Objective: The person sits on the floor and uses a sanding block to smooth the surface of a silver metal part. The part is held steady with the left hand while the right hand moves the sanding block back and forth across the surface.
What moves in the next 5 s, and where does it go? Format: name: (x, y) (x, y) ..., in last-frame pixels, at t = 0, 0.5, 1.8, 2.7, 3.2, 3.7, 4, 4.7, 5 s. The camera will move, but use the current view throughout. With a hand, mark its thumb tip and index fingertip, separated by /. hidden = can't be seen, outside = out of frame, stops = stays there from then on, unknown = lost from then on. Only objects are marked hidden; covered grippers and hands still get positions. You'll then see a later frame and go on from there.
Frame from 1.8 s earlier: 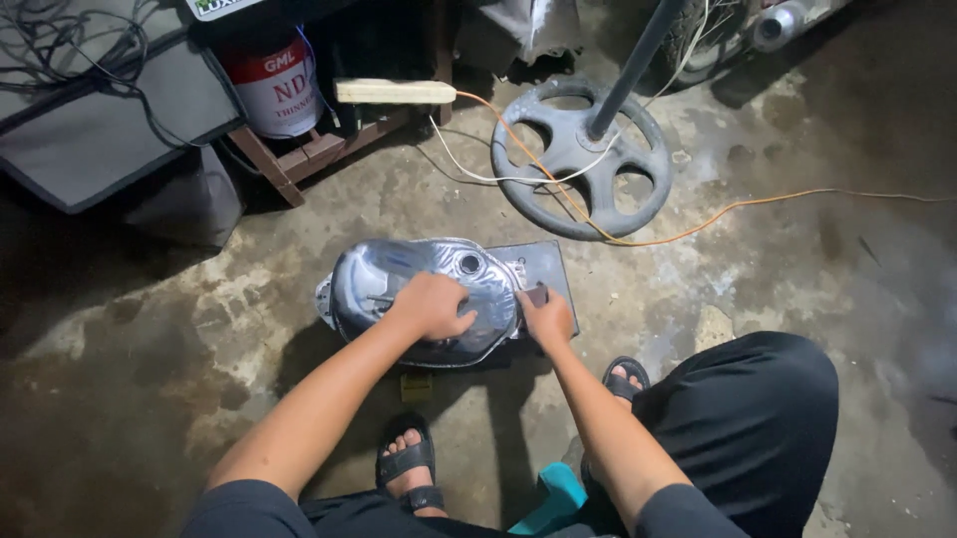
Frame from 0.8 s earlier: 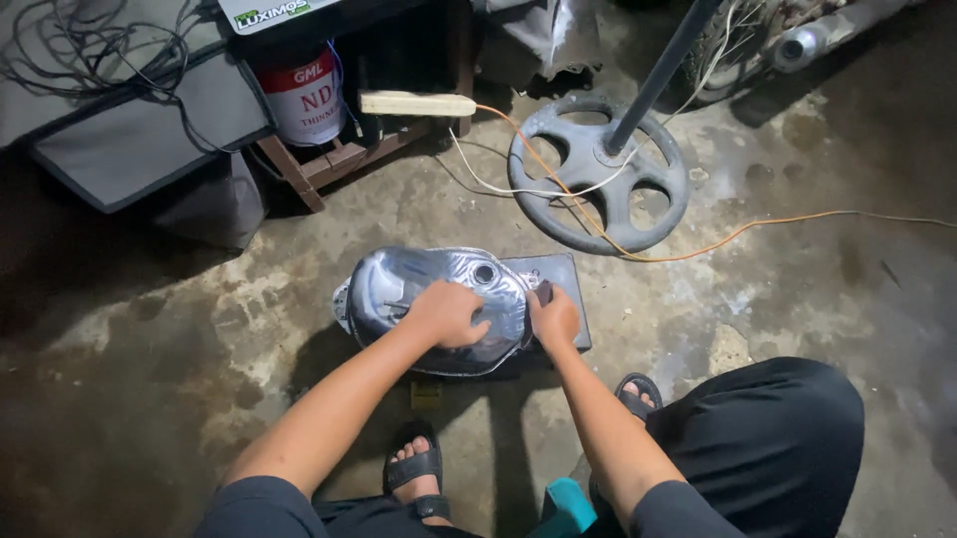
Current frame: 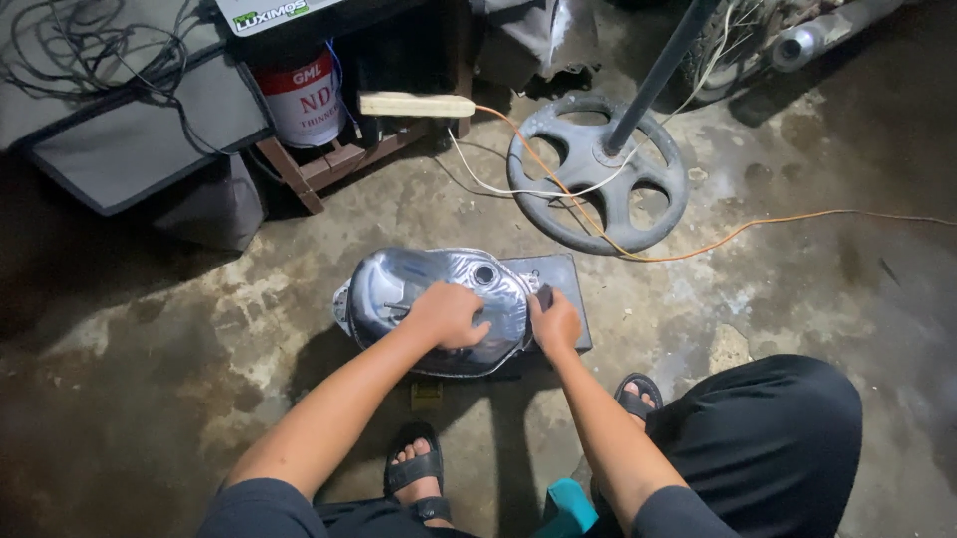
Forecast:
dark brown sanding pad: (543, 297) (542, 291) (541, 294) (539, 289) (542, 290) (544, 299) (534, 279) (537, 284) (543, 295)
right hand: (531, 296)/(545, 299) (528, 292)/(543, 291) (529, 294)/(544, 293) (528, 288)/(542, 285) (528, 290)/(541, 292) (529, 298)/(548, 293) (522, 280)/(537, 277) (525, 286)/(540, 283) (530, 294)/(546, 291)

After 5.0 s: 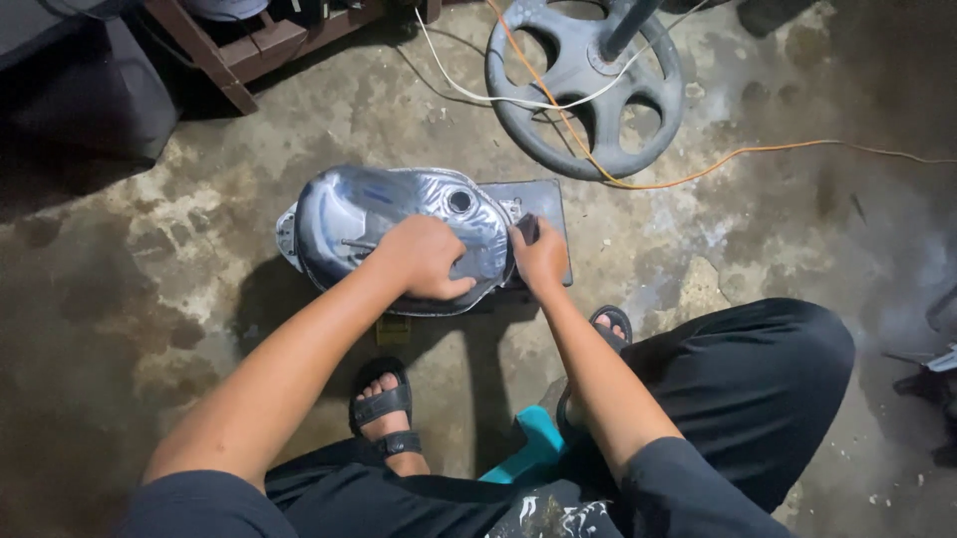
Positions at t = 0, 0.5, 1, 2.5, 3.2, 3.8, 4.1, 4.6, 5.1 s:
dark brown sanding pad: (526, 229) (521, 212) (515, 199) (526, 234) (509, 244) (502, 219) (506, 229) (514, 255) (522, 269)
right hand: (512, 227)/(529, 225) (506, 213)/(522, 208) (501, 204)/(515, 199) (515, 233)/(533, 225) (512, 241)/(517, 236) (504, 216)/(510, 213) (507, 226)/(510, 220) (514, 251)/(514, 243) (524, 268)/(525, 258)

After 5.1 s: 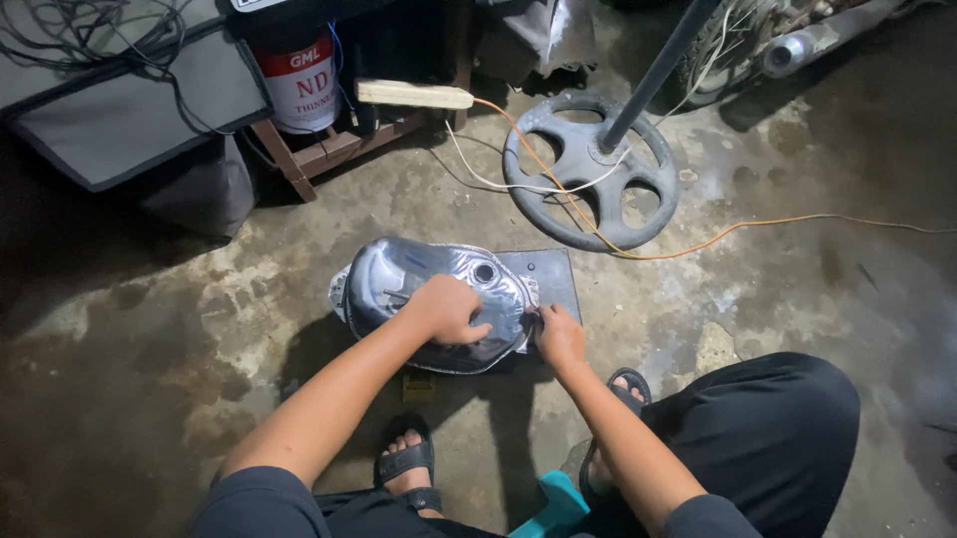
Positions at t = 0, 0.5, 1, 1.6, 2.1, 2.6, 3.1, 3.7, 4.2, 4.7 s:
dark brown sanding pad: (535, 323) (545, 330) (566, 314) (550, 312) (539, 326) (543, 314) (542, 325) (546, 313) (542, 321) (542, 339)
left hand: (490, 328)/(461, 320) (488, 332)/(460, 321) (486, 332)/(458, 323) (486, 330)/(457, 324) (487, 330)/(458, 322) (487, 330)/(457, 322) (488, 329)/(457, 322) (487, 328)/(459, 318) (486, 325)/(457, 320) (480, 351)/(476, 322)
right hand: (537, 321)/(538, 313) (554, 324)/(552, 323) (553, 311)/(566, 312) (535, 307)/(551, 305) (523, 319)/(542, 319) (531, 306)/(545, 311) (529, 310)/(548, 311) (531, 308)/(546, 309) (534, 316)/(533, 325) (555, 315)/(559, 324)

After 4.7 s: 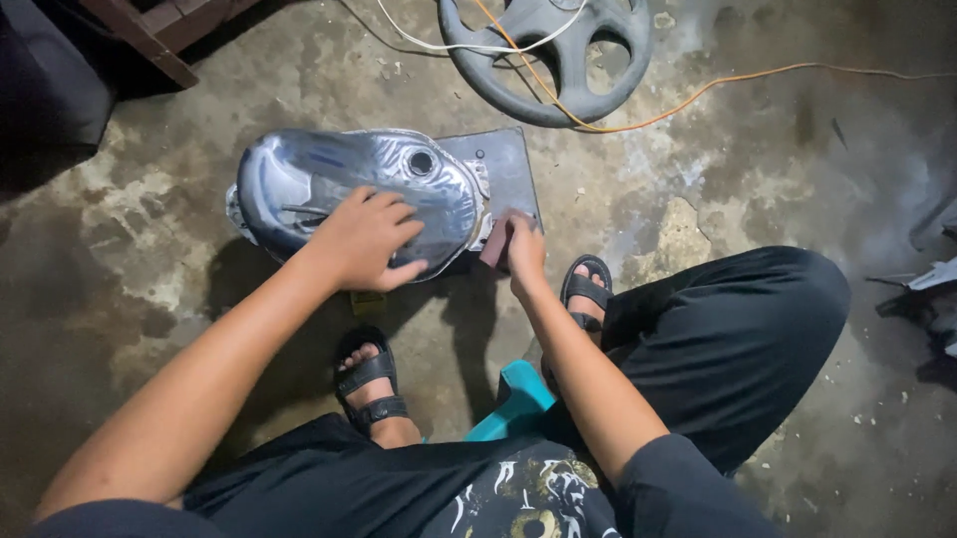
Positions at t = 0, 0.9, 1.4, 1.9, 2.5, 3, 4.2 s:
dark brown sanding pad: (498, 239) (491, 223) (490, 222) (479, 233) (483, 200) (480, 205) (470, 207)
right hand: (510, 212)/(516, 220) (486, 220)/(496, 224) (484, 223)/(491, 226) (474, 236)/(484, 247) (475, 202)/(482, 201) (472, 211)/(481, 204) (469, 208)/(476, 206)

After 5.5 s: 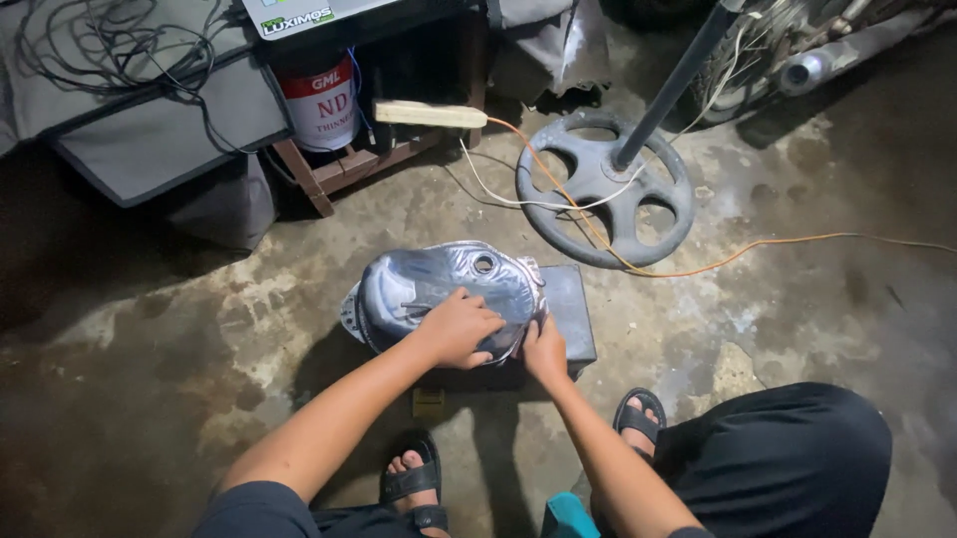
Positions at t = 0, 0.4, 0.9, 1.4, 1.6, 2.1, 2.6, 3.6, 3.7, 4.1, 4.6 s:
dark brown sanding pad: (537, 321) (539, 318) (538, 307) (537, 311) (540, 307) (539, 299) (537, 301) (525, 327) (532, 321) (526, 327) (532, 320)
right hand: (534, 321)/(538, 317) (536, 317)/(539, 321) (536, 310)/(540, 312) (532, 316)/(536, 317) (536, 308)/(540, 309) (537, 301)/(542, 302) (535, 304)/(545, 298) (526, 324)/(531, 321) (529, 320)/(534, 315) (525, 328)/(529, 326) (528, 320)/(539, 313)

